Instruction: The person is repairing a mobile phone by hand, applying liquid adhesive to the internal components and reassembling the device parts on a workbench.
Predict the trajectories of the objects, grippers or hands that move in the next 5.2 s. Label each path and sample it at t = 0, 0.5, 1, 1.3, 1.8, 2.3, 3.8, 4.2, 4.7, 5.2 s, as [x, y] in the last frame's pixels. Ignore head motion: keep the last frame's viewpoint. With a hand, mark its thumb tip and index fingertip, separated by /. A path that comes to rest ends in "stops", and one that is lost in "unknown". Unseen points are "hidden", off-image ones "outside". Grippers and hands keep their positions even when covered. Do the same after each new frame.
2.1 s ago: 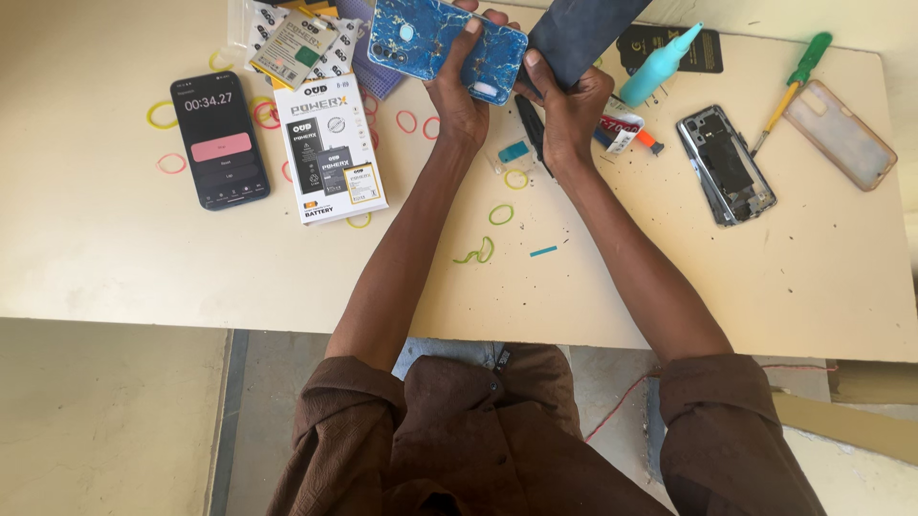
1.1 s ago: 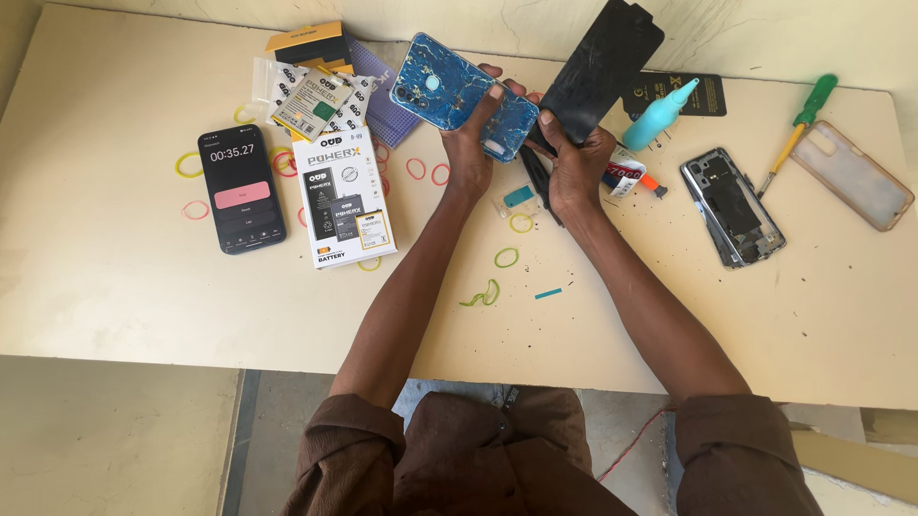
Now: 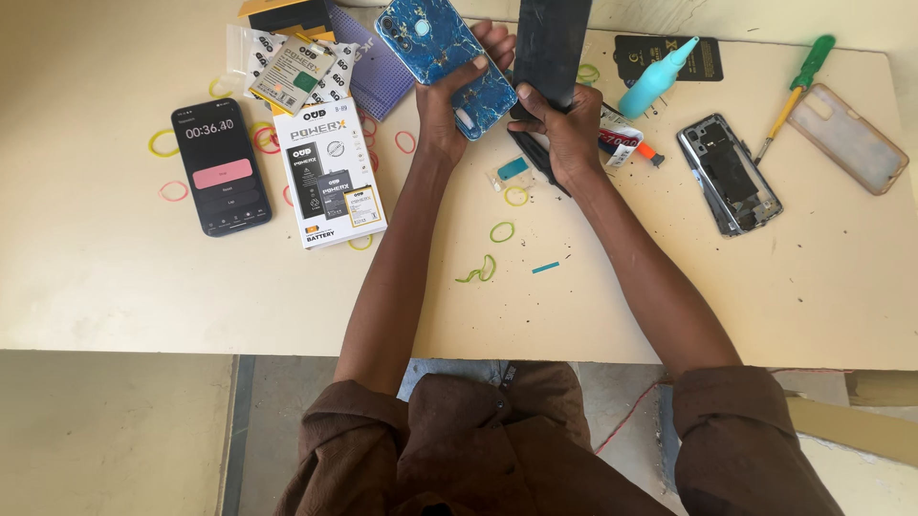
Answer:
thin black flexible sheet: [551, 47] [548, 54] [540, 57] [534, 55] [526, 57] [546, 50] [551, 42] [533, 37] stops
turquoise squeeze bottle: [656, 80] [656, 80] [656, 80] [656, 80] [656, 80] [656, 80] [602, 64] [606, 49] [604, 45] [614, 42]
left hand: [482, 66]/[477, 26] [454, 53]/[432, 13] [475, 65]/[470, 29] [477, 71]/[467, 32] [455, 56]/[444, 22] [457, 48]/[461, 27] [476, 64]/[492, 46] [474, 71]/[440, 11] stops
right hand: [522, 92]/[523, 93] [512, 117]/[515, 113] [516, 119]/[518, 117] [512, 113]/[515, 110] [509, 116]/[514, 116] [510, 110]/[512, 105] [587, 97]/[603, 56] [599, 69]/[592, 35] [618, 62]/[593, 28] [625, 54]/[605, 26]

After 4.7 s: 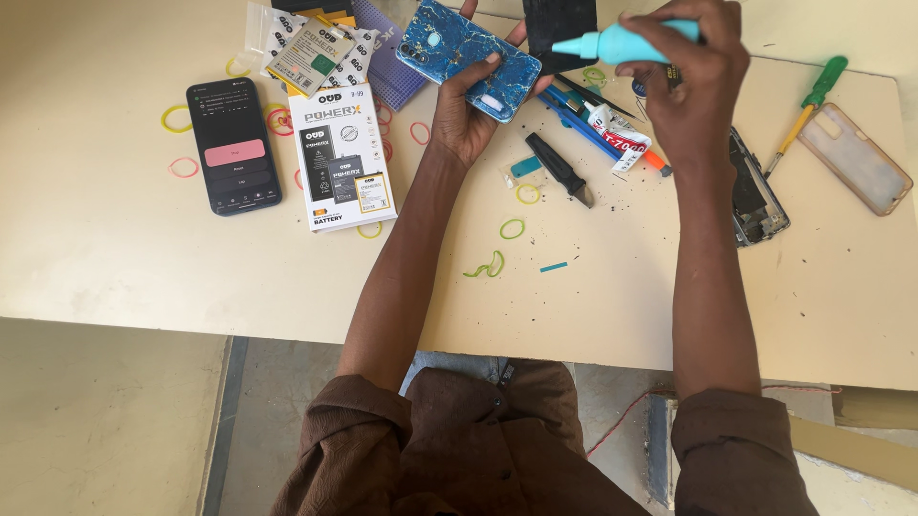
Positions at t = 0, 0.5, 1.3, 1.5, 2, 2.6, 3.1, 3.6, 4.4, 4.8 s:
blue marble-patterned phone: [469, 60] [465, 60] [464, 58] [464, 59] [473, 65] [466, 69] [480, 72] [489, 78] [513, 109] [515, 121]
thin black flexible sheet: [561, 33] [560, 32] [557, 27] [560, 32] [574, 42] [574, 58] [576, 62] [571, 62] [594, 67] [596, 65]
turquoise squeeze bottle: [634, 43] [645, 40] [680, 46] [667, 59] [643, 68] stops
left hand: [496, 63]/outside [493, 59]/outside [485, 58]/[464, 2] [488, 58]/[472, 2] [501, 67]/[487, 4] [484, 56]/[448, 17] [501, 65]/[487, 19] [515, 74]/[500, 29] [534, 119]/[539, 80] [532, 137]/[545, 87]
right hand: [646, 62]/[625, 25] [654, 54]/[640, 23] [654, 52]/[673, 33] [641, 78]/[670, 58] [694, 34]/[721, 29] [535, 111]/[538, 113] [536, 123]/[539, 123] [540, 118]/[544, 117] [549, 98]/[554, 107] [554, 94]/[563, 101]

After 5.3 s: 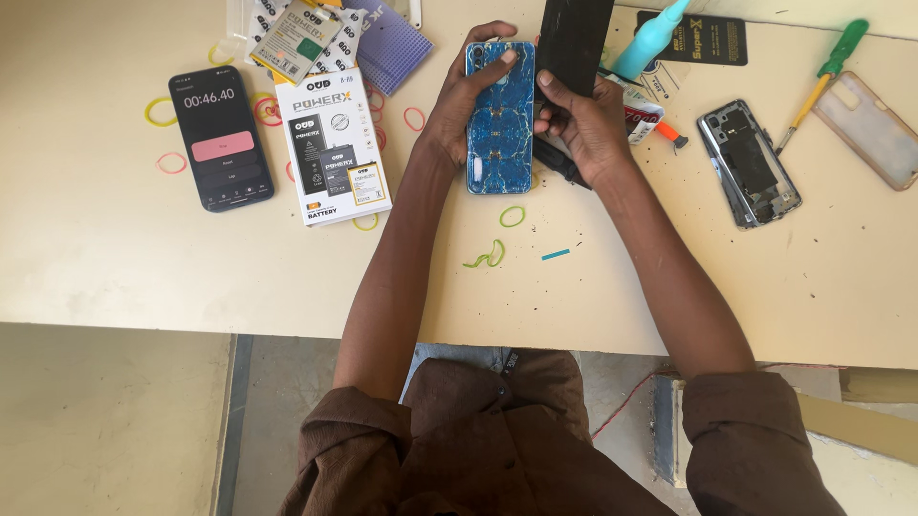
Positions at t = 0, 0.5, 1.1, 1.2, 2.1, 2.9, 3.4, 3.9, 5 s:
blue marble-patterned phone: [499, 118] [499, 123] [514, 163] [519, 161] [490, 108] [488, 109] [485, 106] [500, 132] [507, 142]
thin black flexible sheet: [572, 46] [577, 46] [577, 45] [584, 50] [585, 65] [560, 74] [561, 68] [580, 57] [593, 50]
left hand: [511, 54]/[512, 35] [520, 61]/[521, 52] [558, 121]/[557, 103] [557, 111]/[560, 92] [484, 42]/[497, 20] [484, 47]/[493, 24] [478, 41]/[491, 22] [525, 77]/[534, 61] [531, 83]/[540, 78]
right hand: [542, 81]/[547, 88] [541, 87]/[542, 94] [546, 64]/[550, 72] [554, 58]/[555, 67] [537, 111]/[540, 109] [530, 124]/[540, 120] [532, 127]/[539, 127] [542, 92]/[550, 102] [549, 91]/[555, 95]

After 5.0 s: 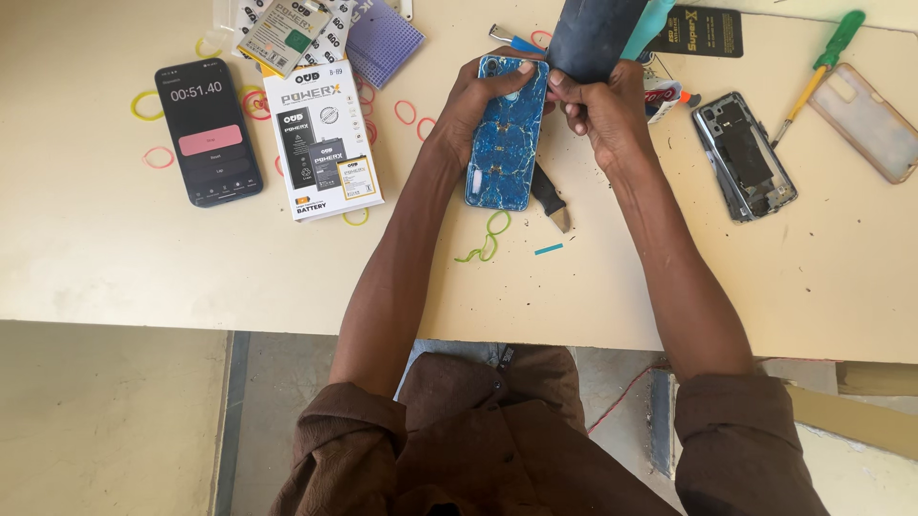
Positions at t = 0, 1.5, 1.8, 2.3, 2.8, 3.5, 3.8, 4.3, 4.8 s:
blue marble-patterned phone: [506, 132] [460, 71] [465, 61] [453, 57] [460, 43] [485, 121] [481, 125] [485, 119] [494, 112]
thin black flexible sheet: [595, 33] [608, 44] [615, 38] [600, 58] [589, 42] [556, 30] [549, 31] [568, 32] [607, 34]
left hand: [531, 69]/[540, 64] [414, 15]/outside [449, 32]/outside [440, 33]/outside [435, 22]/outside [465, 16]/[540, 32] [501, 41]/[534, 84] [505, 52]/[529, 56] [506, 45]/[524, 43]
right hand: [550, 77]/[555, 82] [534, 92]/[537, 94] [547, 76]/[546, 83] [520, 97]/[528, 97] [523, 97]/[524, 103] [554, 77]/[554, 73] [545, 79]/[546, 89] [553, 85]/[550, 82] [541, 79]/[546, 85]

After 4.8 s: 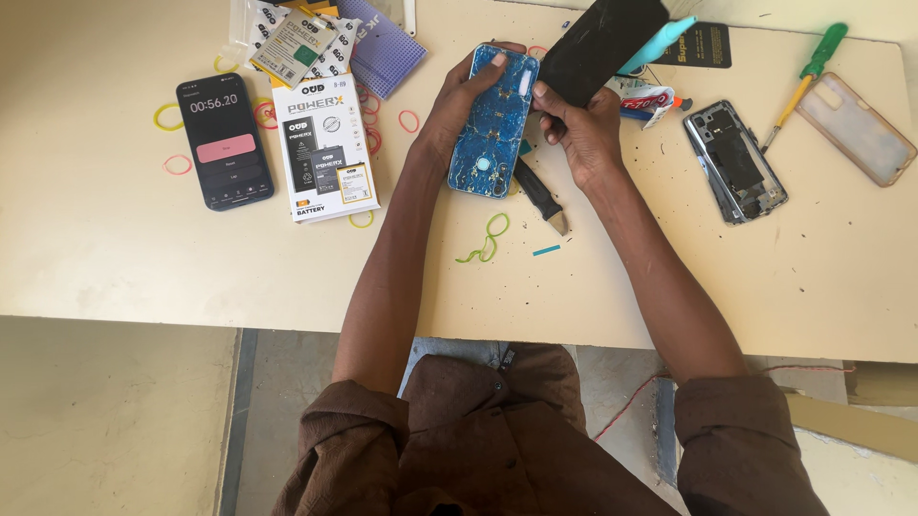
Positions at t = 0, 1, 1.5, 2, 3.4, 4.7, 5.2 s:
blue marble-patterned phone: [493, 120] [483, 109] [484, 127] [495, 111] [453, 72] [456, 74] [460, 76]
thin black flexible sheet: [601, 46] [575, 57] [601, 43] [614, 45] [560, 65] [578, 71] [564, 69]
left hand: [504, 57]/[522, 55] [478, 44]/[496, 36] [495, 56]/[525, 81] [449, 25]/[516, 65] [390, 38]/[453, 21] [465, 41]/[415, 10] [472, 45]/[424, 5]
right hand: [538, 89]/[543, 95] [516, 120]/[528, 105] [543, 84]/[549, 88] [563, 77]/[570, 72] [515, 106]/[518, 109] [511, 122]/[525, 104] [512, 126]/[523, 113]

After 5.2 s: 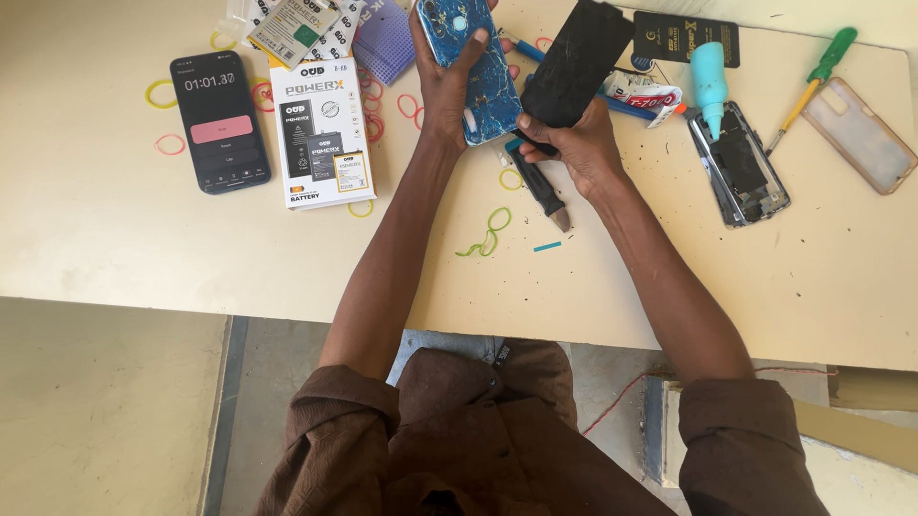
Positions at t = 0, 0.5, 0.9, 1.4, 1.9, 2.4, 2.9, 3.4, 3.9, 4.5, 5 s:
blue marble-patterned phone: [470, 67] [478, 76] [473, 71] [463, 69] [467, 59] [488, 75] [506, 98] [498, 120] [488, 149] [489, 154] [494, 145]
thin black flexible sheet: [577, 64] [577, 51] [587, 57] [596, 64] [573, 64] [567, 57] [589, 57] [594, 53] [575, 45] stops
left hand: [485, 36]/outside [487, 41]/[453, 4] [480, 36]/[435, 1] [460, 33]/[417, 20] [437, 18]/[444, 6] [441, 2]/[512, 20] [478, 25]/[538, 40] [485, 34]/[540, 70] [509, 62]/[537, 139] [529, 76]/[532, 156] [520, 58]/[539, 135]
right hand: [522, 120]/[533, 108] [533, 100]/[532, 105] [529, 107]/[533, 111] [519, 116]/[524, 124] [512, 116]/[522, 111] [528, 96]/[537, 121] [551, 82]/[550, 99] [552, 87]/[555, 96] [545, 95]/[551, 100] [544, 99]/[552, 100] [546, 89]/[556, 98]

